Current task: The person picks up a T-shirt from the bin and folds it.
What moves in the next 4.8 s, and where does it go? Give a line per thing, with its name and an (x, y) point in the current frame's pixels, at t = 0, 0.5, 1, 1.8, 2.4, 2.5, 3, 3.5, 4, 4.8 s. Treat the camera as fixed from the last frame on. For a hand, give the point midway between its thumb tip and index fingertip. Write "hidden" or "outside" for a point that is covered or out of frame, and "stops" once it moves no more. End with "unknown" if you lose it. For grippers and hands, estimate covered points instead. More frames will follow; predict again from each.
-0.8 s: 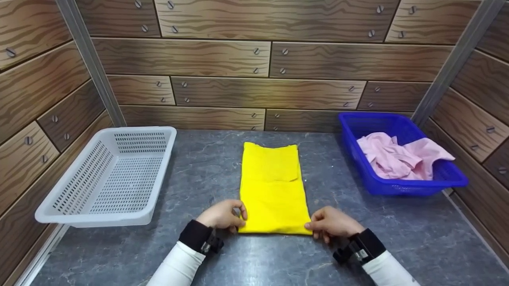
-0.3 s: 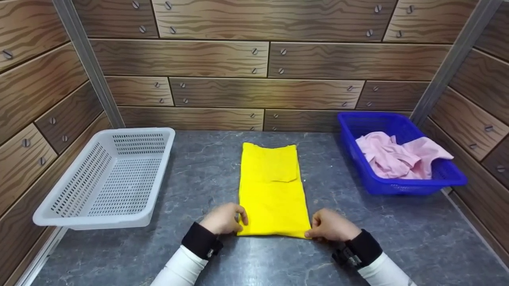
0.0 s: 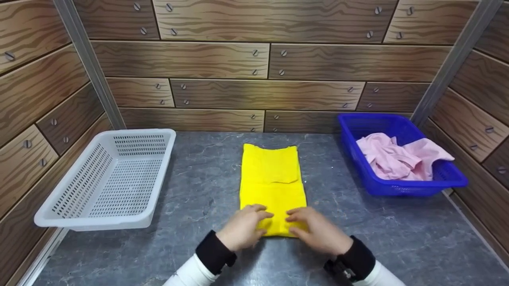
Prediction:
yellow T-shirt: (272, 191) (272, 191) (272, 189) (272, 205) (278, 209) (278, 205) (274, 204) stops
left hand: (274, 226) (271, 233) (269, 223) (257, 239) (257, 197) (259, 186) (252, 179) (253, 183) (255, 203) (252, 225)
right hand: (295, 227) (299, 238) (297, 226) (314, 238) (314, 199) (312, 188) (302, 184) (304, 186) (310, 201) (312, 217)

